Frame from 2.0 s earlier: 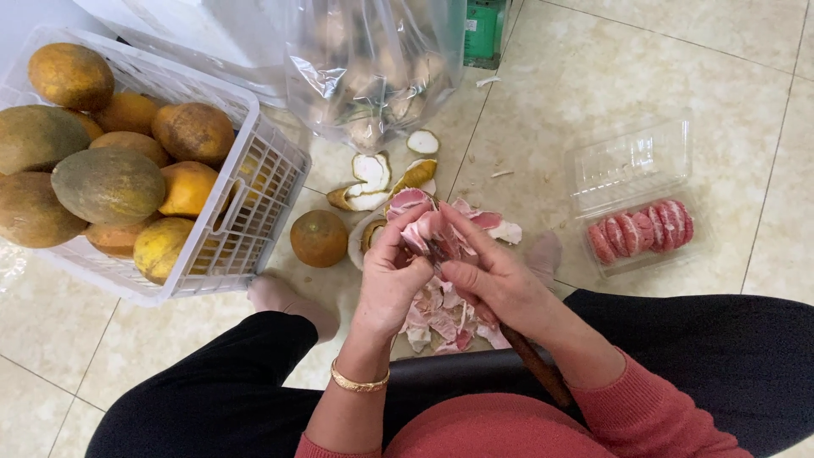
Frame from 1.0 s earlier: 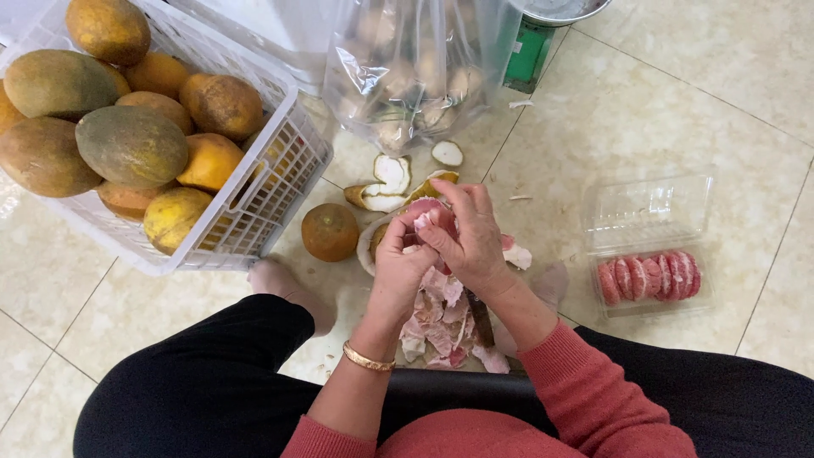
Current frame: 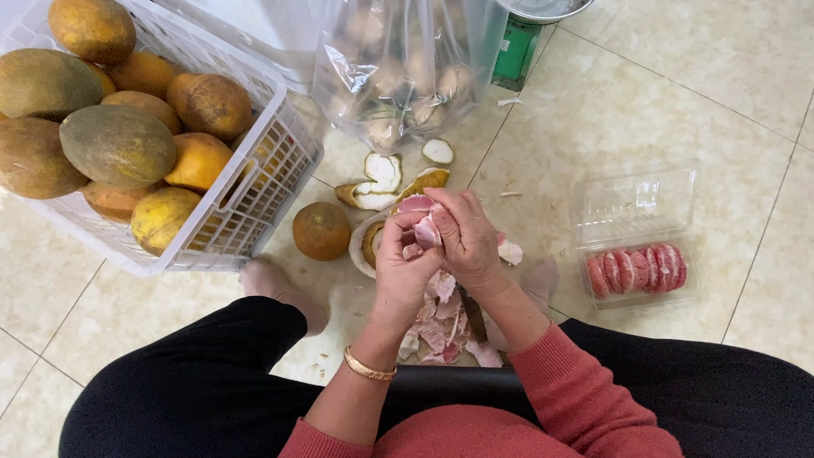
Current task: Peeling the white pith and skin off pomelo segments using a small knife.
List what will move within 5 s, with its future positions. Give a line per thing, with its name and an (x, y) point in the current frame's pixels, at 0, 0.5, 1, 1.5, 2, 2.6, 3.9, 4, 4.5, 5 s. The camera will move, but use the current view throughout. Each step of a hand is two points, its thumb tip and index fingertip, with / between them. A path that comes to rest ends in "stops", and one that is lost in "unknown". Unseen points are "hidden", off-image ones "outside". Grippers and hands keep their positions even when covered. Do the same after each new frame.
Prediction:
pink pomelo segment: (430, 230) (441, 234) (437, 225) (439, 229) (445, 229) (440, 244) (451, 249) (454, 249) (450, 235) (450, 232)
left hand: (444, 253)/(428, 219) (452, 257)/(432, 218) (447, 246)/(417, 208) (445, 249)/(418, 211) (455, 251)/(426, 219) (444, 253)/(435, 234) (449, 252)/(438, 231) (441, 253)/(433, 233) (445, 252)/(429, 230) (446, 240)/(434, 213)
right hand: (436, 212)/(425, 188) (445, 207)/(431, 199) (436, 241)/(448, 186) (442, 245)/(442, 202) (445, 251)/(452, 184) (442, 237)/(430, 213) (456, 223)/(451, 222) (460, 220)/(458, 224) (442, 229)/(442, 206) (455, 212)/(449, 212)

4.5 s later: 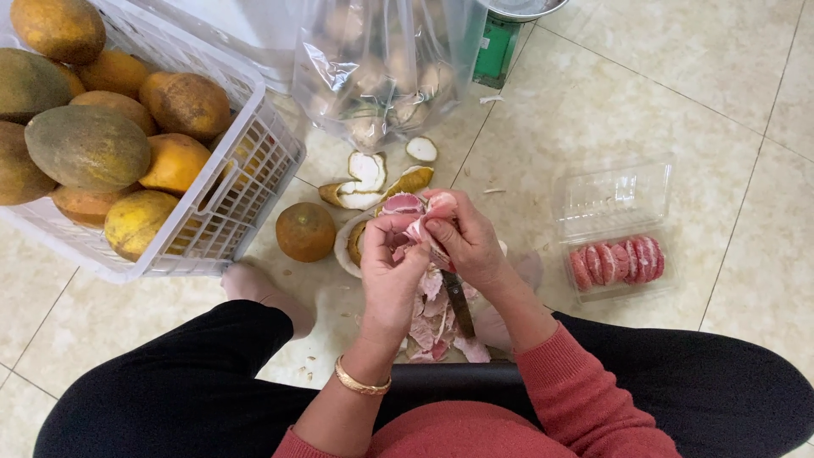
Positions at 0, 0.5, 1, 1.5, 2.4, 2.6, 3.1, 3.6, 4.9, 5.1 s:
pink pomelo segment: (434, 229) (434, 226) (430, 222) (435, 222) (433, 228) (435, 222) (450, 236) (452, 239) (484, 245) (460, 244)
left hand: (430, 246)/(413, 224) (431, 233)/(418, 207) (428, 240)/(409, 206) (413, 244)/(401, 192) (421, 262)/(393, 182) (434, 260)/(403, 190) (422, 281)/(422, 194) (438, 281)/(428, 206) (398, 253)/(379, 241) (421, 219)/(424, 208)
right hand: (426, 222)/(426, 200) (439, 205)/(432, 205) (436, 235)/(432, 208) (443, 233)/(437, 215) (443, 244)/(434, 207) (435, 243)/(435, 203) (446, 257)/(437, 233) (445, 239)/(447, 245) (472, 247)/(479, 252) (451, 241)/(456, 242)

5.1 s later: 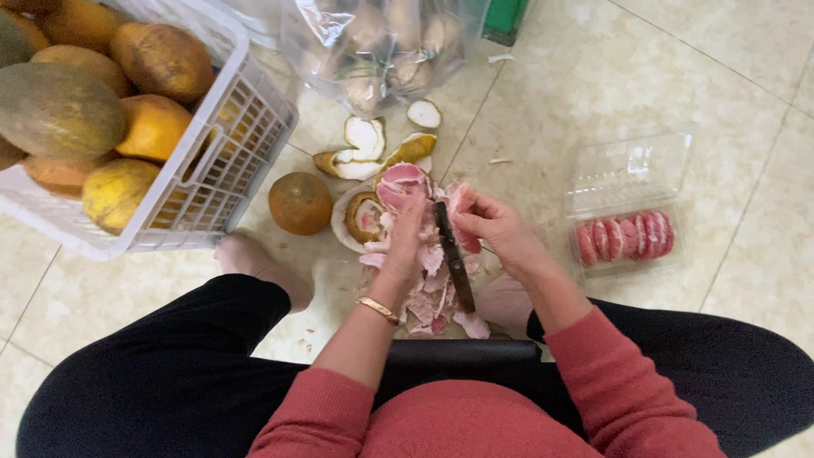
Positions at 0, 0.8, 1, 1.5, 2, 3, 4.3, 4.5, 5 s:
knife with dark blade and wooden handle: (453, 257) (457, 260) (490, 274) (491, 270) (425, 274) (400, 249) (450, 277) (450, 274) (427, 281)
pink pomelo segment: (463, 220) (385, 187) (378, 188) (367, 194) (359, 190) (340, 182) (371, 210) (375, 213) (365, 197)
left hand: (421, 194)/(425, 183) (351, 171)/(383, 163) (343, 163)/(364, 161) (323, 157)/(341, 140) (314, 160)/(321, 130) (316, 169)/(318, 147) (316, 170)/(327, 136) (315, 160)/(331, 122) (324, 160)/(348, 126)
right hand: (453, 217)/(459, 218) (450, 270)/(460, 217) (474, 246)/(470, 201) (510, 230)/(457, 208) (413, 301)/(396, 216) (393, 284)/(392, 230) (448, 261)/(411, 227) (450, 257)/(409, 213) (409, 319)/(389, 231)

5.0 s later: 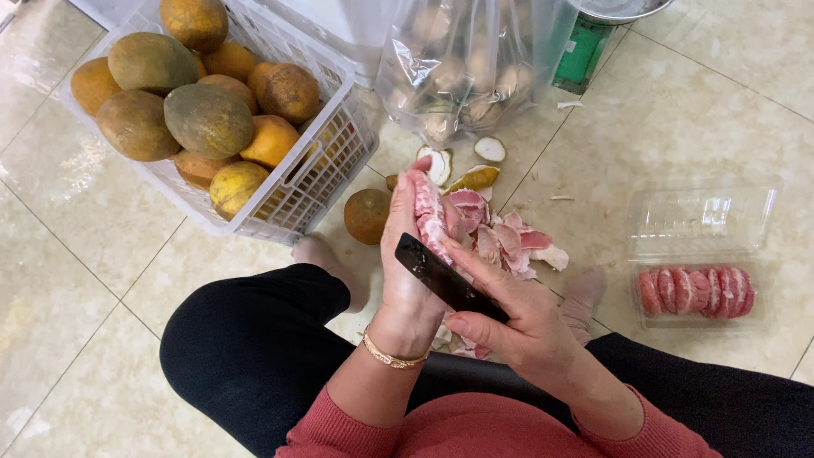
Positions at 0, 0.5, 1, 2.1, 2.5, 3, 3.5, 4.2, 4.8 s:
knife with dark blade and wooden handle: (473, 299) (463, 286) (511, 327) (484, 307) (465, 287) (466, 286) (459, 277) (475, 294) (474, 281)
pink pomelo segment: (430, 216) (438, 215) (447, 226) (435, 217) (427, 204) (424, 206) (426, 207) (434, 205) (441, 209)
left hand: (401, 180)/(425, 155) (420, 187)/(438, 166) (431, 171)/(451, 159) (402, 181)/(430, 149) (399, 187)/(404, 146) (394, 197)/(394, 153) (405, 204)/(402, 161) (410, 191)/(421, 154) (421, 201)/(432, 172)
right hand: (452, 331)/(446, 249) (450, 319)/(457, 261) (484, 301)/(462, 242) (471, 309)/(457, 235) (458, 315)/(450, 238) (452, 317)/(453, 241) (441, 308)/(460, 250) (466, 326)/(458, 243) (459, 313)/(468, 255)

